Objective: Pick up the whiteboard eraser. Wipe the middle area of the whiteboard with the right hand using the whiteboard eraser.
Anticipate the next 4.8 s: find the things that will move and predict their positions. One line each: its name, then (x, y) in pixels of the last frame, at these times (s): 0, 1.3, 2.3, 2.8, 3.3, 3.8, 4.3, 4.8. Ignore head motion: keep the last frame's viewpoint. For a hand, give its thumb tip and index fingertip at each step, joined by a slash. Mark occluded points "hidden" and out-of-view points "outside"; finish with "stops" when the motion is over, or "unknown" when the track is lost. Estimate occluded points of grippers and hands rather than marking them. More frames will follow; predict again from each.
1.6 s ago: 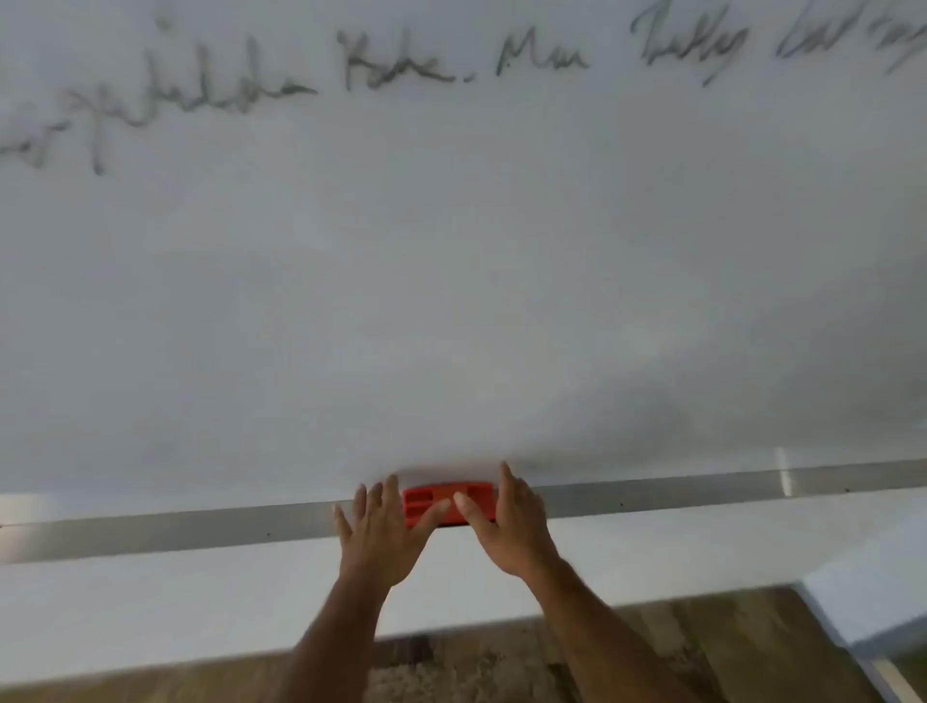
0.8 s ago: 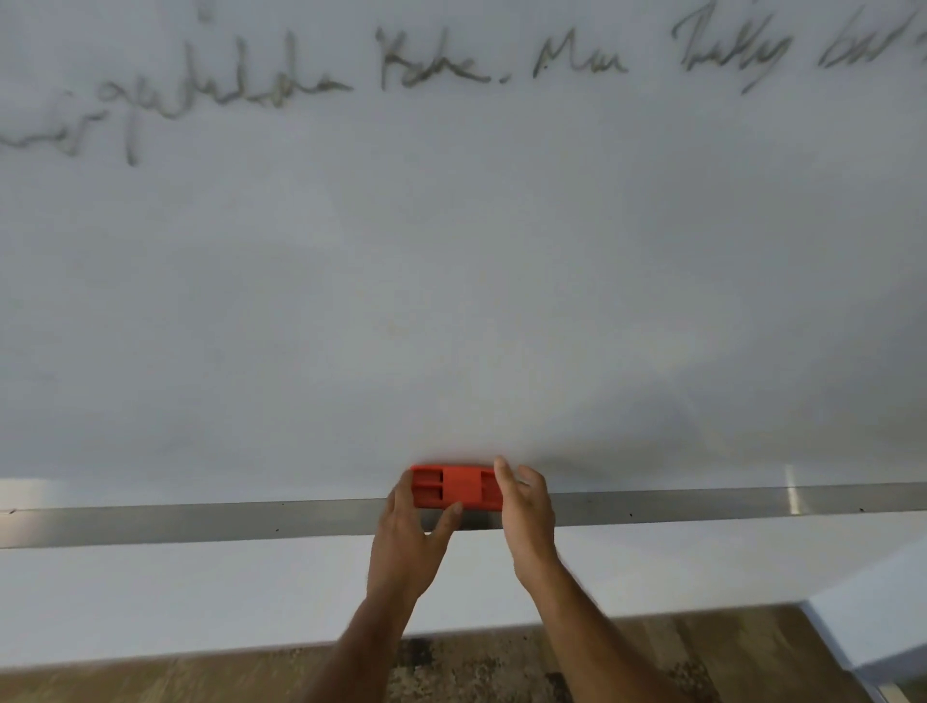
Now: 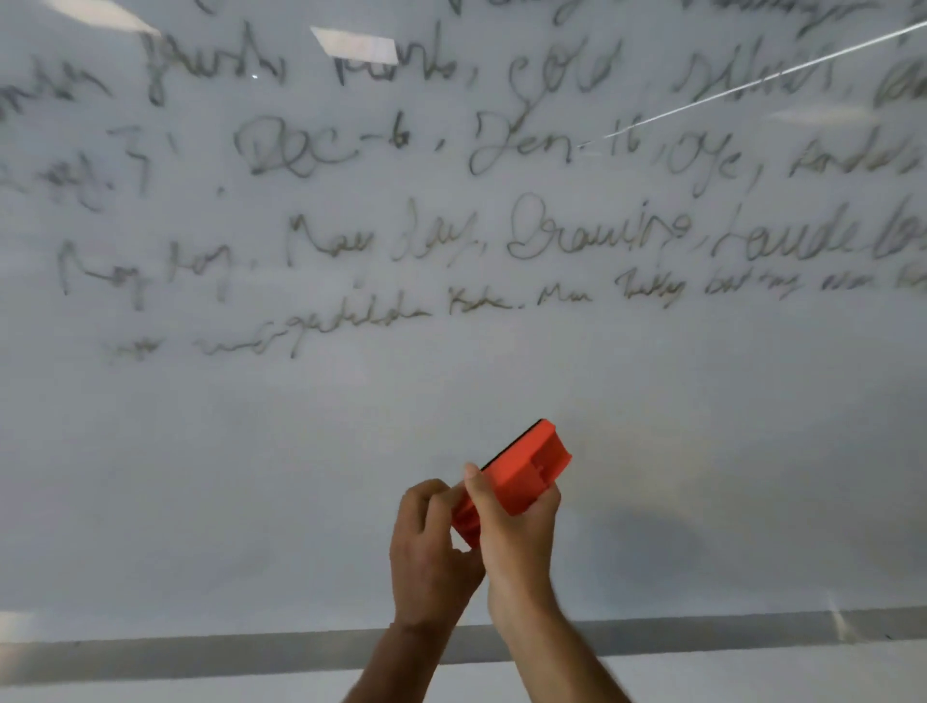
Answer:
red whiteboard eraser: (510, 483) (569, 246) (555, 176) (622, 14) outside (495, 60) outside (493, 61)
left hand: (485, 552)/(461, 501) (539, 398)/(551, 343) (553, 356)/(548, 290) (574, 265)/(551, 188) (575, 265)/(555, 185) (573, 266)/(552, 194) (576, 274)/(557, 199) (516, 149)/(476, 60)
right hand: (462, 472)/(519, 459) (572, 253)/(563, 221) (557, 201)/(559, 156) (598, 62)/outside (626, 28)/outside (498, 103)/(494, 30) outside (497, 96)/outside

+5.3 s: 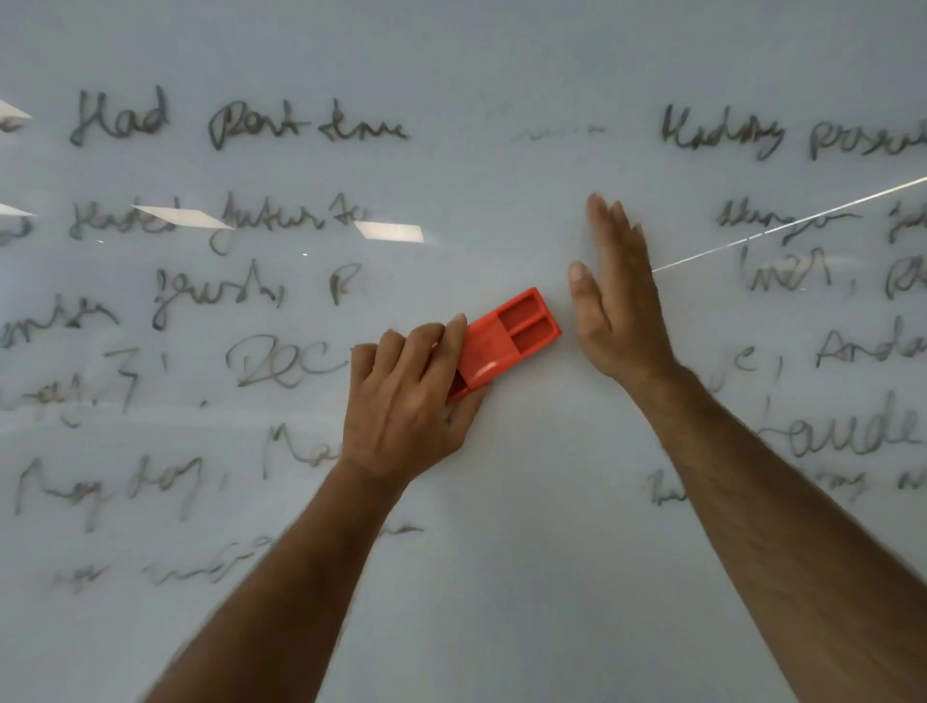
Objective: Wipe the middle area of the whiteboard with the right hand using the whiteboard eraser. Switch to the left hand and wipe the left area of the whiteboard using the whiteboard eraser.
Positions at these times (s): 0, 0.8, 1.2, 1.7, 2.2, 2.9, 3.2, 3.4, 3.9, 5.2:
red whiteboard eraser: (492, 346) (291, 226) (381, 472) (275, 301) (215, 263) (377, 545) (324, 376) (368, 240) (277, 102) (125, 92)
left hand: (470, 376)/(439, 321) (301, 269)/(244, 211) (367, 482)/(372, 431) (269, 318)/(239, 257) (241, 305)/(170, 250) (357, 545)/(369, 511) (314, 378)/(299, 325) (361, 267)/(335, 200) (289, 146)/(249, 61) (176, 122)/(108, 54)
right hand: (577, 277)/(585, 212) (524, 304)/(563, 239) (523, 304)/(561, 242) (522, 305)/(560, 243) (519, 310)/(561, 252) (511, 315)/(555, 260) (511, 315)/(554, 261) (513, 318)/(556, 263) (510, 318)/(556, 262) (433, 320)/(483, 267)

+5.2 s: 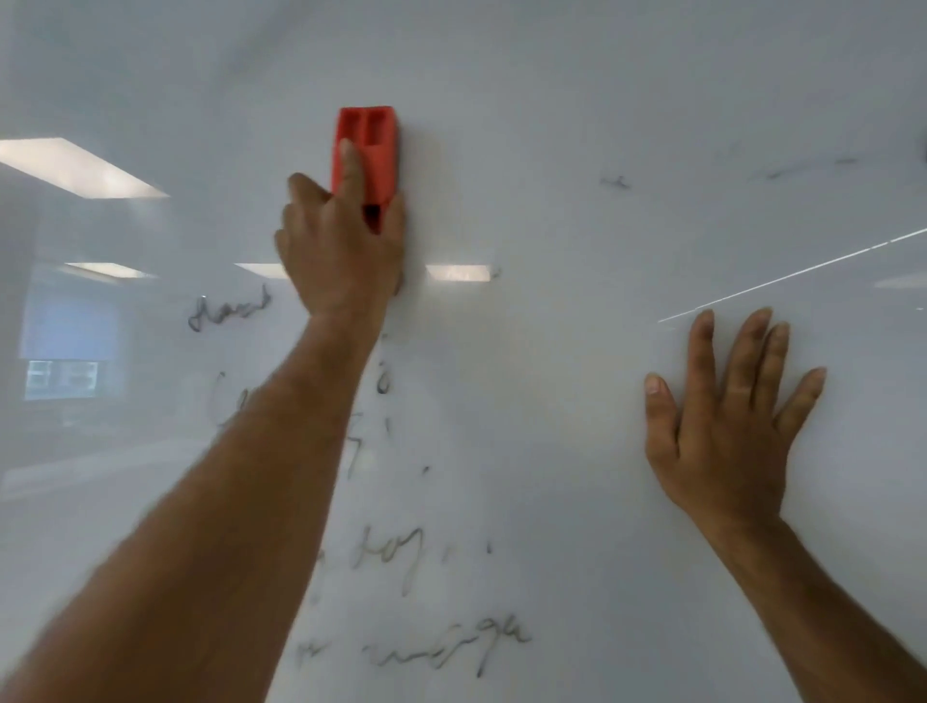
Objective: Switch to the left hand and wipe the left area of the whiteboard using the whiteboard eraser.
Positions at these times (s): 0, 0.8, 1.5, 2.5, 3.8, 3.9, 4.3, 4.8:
red whiteboard eraser: (365, 171) (781, 154) (805, 183) (229, 270) (458, 589) (432, 443) (361, 208) (473, 613)
left hand: (407, 194)/(352, 139) (783, 201)/(757, 122) (776, 212)/(812, 126) (259, 302)/(203, 250) (436, 549)/(472, 546) (414, 451)/(436, 423) (377, 242)/(342, 185) (432, 632)/(464, 614)
right hand: (667, 378)/(724, 319) (648, 388)/(723, 318) (656, 384)/(711, 318) (662, 379)/(721, 321) (630, 414)/(679, 352) stops

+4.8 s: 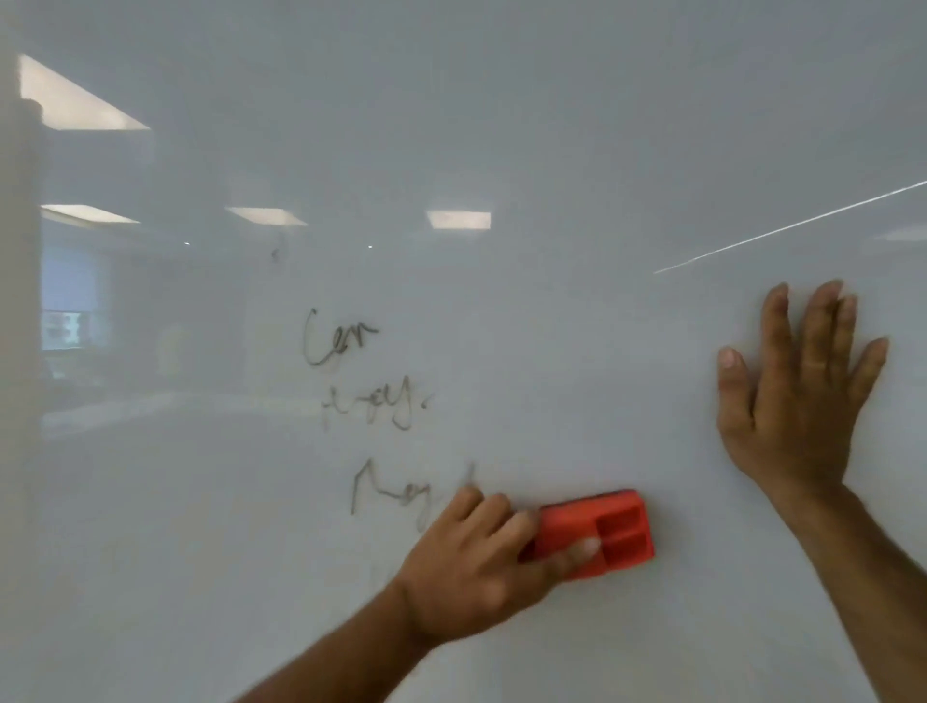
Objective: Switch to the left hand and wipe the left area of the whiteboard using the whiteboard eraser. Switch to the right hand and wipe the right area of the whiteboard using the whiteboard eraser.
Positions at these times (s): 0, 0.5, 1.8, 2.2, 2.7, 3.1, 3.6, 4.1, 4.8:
red whiteboard eraser: (579, 538) (449, 427) (358, 460) (397, 601) (415, 623) (529, 520) (662, 493) outside outside
left hand: (536, 556)/(575, 539) (433, 446)/(449, 414) (359, 499)/(347, 460) (386, 613)/(397, 590) (395, 624)/(406, 626) (418, 533)/(401, 470) (563, 432)/(556, 375) (795, 365)/(775, 289) (856, 334)/(830, 249)
right hand: (737, 352)/(795, 292) (744, 348)/(797, 295) (720, 353)/(778, 303) (657, 397)/(714, 342) (421, 691)/(391, 627) (540, 545)/(519, 496) (698, 531)/(681, 477) outside outside

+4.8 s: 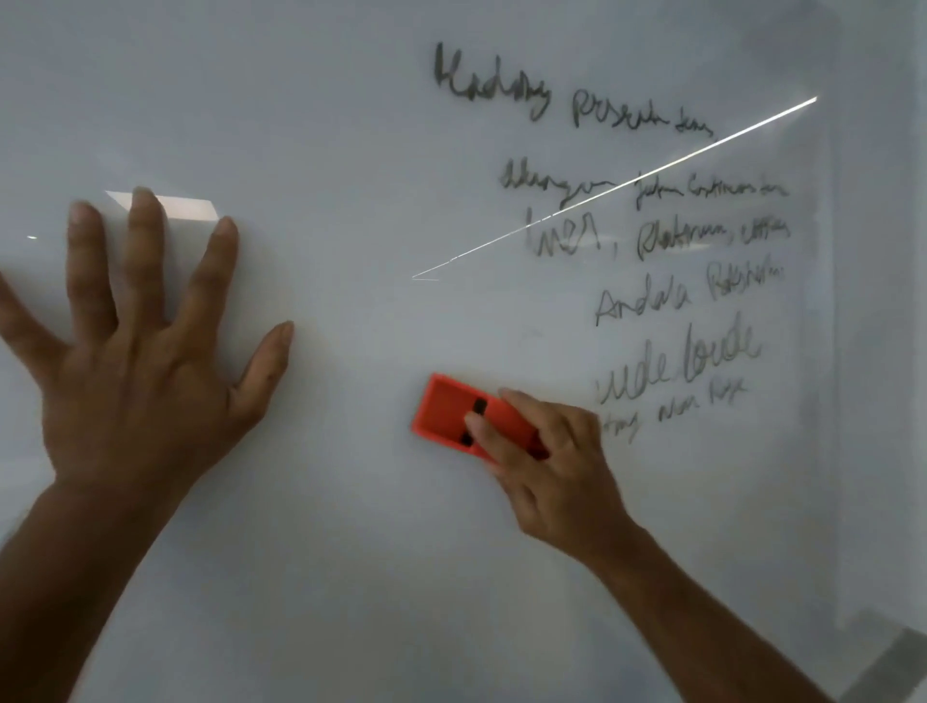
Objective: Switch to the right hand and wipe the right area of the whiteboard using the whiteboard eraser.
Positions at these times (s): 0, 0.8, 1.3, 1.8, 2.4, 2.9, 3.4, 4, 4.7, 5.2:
red whiteboard eraser: (485, 426) (648, 285) (544, 305) (592, 140) (712, 141) (410, 118) (594, 132) (562, 73) (615, 118) (761, 184)
left hand: (273, 328)/(208, 223) (376, 252)/(305, 160) (382, 244)/(294, 159) (383, 248)/(300, 159) (383, 252)/(309, 163) (383, 249)/(313, 157) (386, 251)/(313, 164) (389, 252)/(315, 166) (490, 273)/(461, 201) (551, 254)/(521, 182)
right hand: (505, 436)/(491, 389) (659, 297)/(666, 252) (553, 332)/(543, 289) (569, 191)/(578, 130) (695, 150)/(727, 107) (423, 172)/(400, 99) (577, 172)/(586, 123) (538, 103)/(551, 38) (608, 151)/(617, 95) (736, 203)/(762, 164)

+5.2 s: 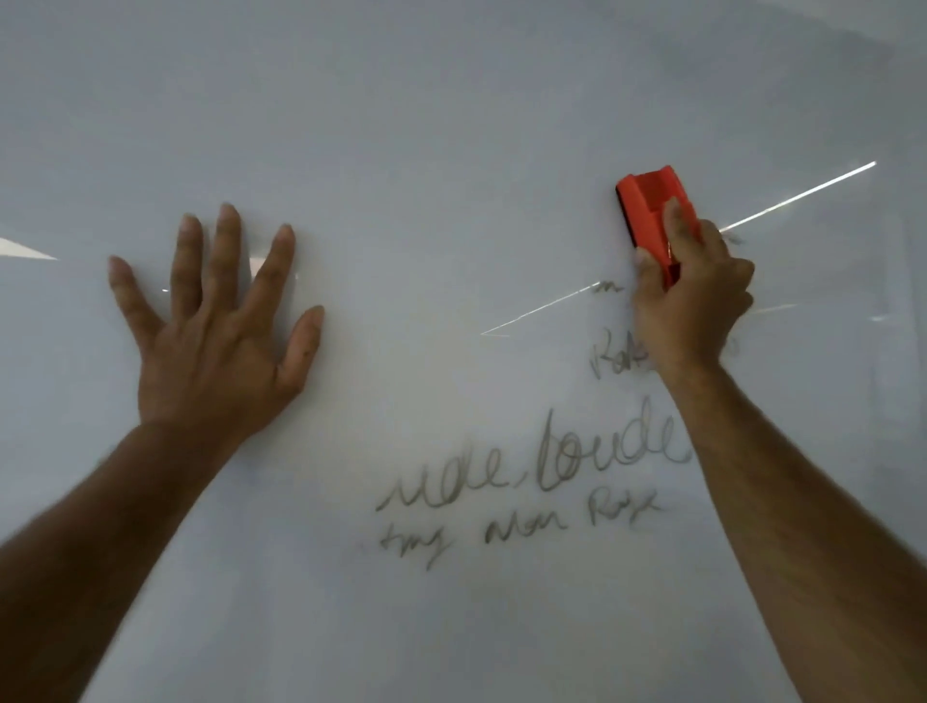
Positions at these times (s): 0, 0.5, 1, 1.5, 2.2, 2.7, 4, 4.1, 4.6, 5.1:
red whiteboard eraser: (663, 229) (382, 528) (396, 482) (603, 423) (720, 419) (623, 408) (720, 309) (755, 289) (531, 314) (606, 215)
left hand: (307, 314)/(272, 231) (306, 311)/(270, 230) (306, 310)/(270, 230) (306, 312)/(285, 247) (469, 346)/(458, 274) (475, 341)/(456, 264) (473, 342)/(453, 267) (473, 342)/(454, 267) (450, 357)/(407, 269) (273, 369)/(211, 262)
right hand: (632, 254)/(664, 204) (408, 558)/(364, 526) (384, 545)/(365, 496) (602, 447)/(611, 404) (701, 441)/(732, 401) (628, 437)/(628, 396) (710, 329)/(736, 286) (736, 309)/(772, 267) (554, 347)/(553, 302) (586, 234)/(624, 183)

